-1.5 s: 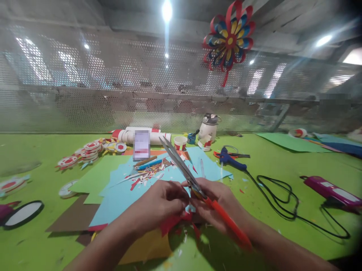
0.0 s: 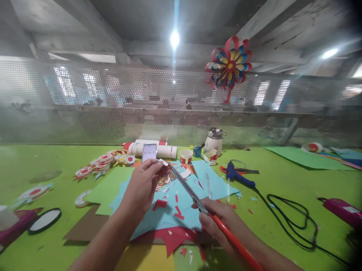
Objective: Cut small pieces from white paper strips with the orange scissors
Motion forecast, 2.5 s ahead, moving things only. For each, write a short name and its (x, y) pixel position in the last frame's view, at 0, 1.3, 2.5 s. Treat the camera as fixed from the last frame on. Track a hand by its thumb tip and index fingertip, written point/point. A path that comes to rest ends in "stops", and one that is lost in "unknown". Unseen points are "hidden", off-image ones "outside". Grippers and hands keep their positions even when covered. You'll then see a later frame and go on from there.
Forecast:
orange-handled scissors: (204, 209) (205, 221) (206, 222)
small white paper strip: (164, 163) (168, 169) (167, 170)
left hand: (165, 162)/(165, 165) (169, 168)/(169, 173) (168, 168)/(168, 173)
right hand: (197, 215)/(196, 221) (205, 235)/(194, 224) (205, 235)/(195, 226)

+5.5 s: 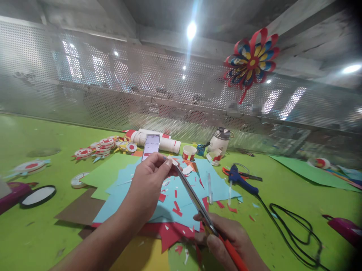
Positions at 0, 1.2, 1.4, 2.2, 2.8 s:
right hand: (206, 239)/(194, 228) (206, 239)/(195, 234) (210, 238)/(194, 222) (213, 241)/(195, 230) (212, 243)/(198, 240)

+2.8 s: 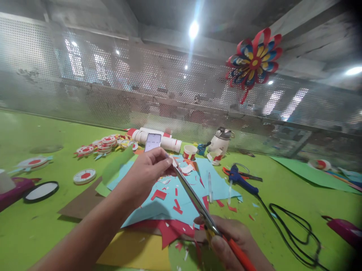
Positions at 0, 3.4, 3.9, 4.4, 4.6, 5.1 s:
right hand: (212, 239)/(198, 237) (206, 235)/(195, 221) unknown

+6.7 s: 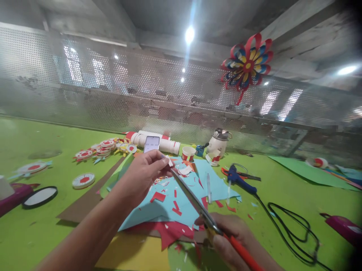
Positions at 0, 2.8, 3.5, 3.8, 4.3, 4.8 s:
right hand: (213, 241)/(197, 237) (203, 229)/(193, 221) (212, 234)/(194, 223) (215, 240)/(203, 239) (215, 239)/(203, 242) (213, 239)/(201, 241)

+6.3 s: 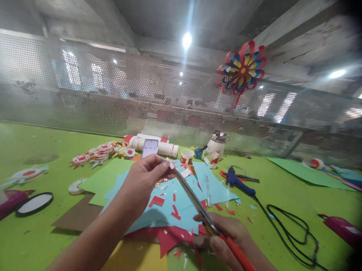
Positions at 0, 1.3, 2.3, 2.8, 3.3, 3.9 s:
right hand: (210, 239)/(194, 225) (209, 239)/(195, 222) (207, 238)/(194, 225) (210, 241)/(194, 224) (210, 242)/(193, 231) (211, 244)/(204, 248)

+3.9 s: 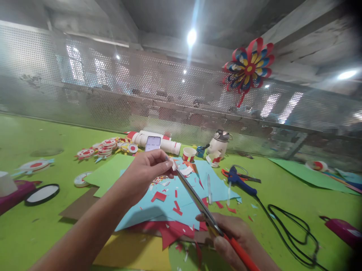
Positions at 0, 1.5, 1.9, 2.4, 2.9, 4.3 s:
orange-handled scissors: (211, 224) (212, 224) (211, 223) (209, 220) (211, 221) (214, 210)
small white paper strip: (174, 166) (173, 167) (172, 162) (172, 159) (175, 162) (174, 158)
right hand: (214, 239)/(205, 243) (214, 240)/(206, 247) (211, 245)/(202, 243) (207, 235)/(197, 226) (211, 236)/(194, 224) (215, 222)/(200, 217)

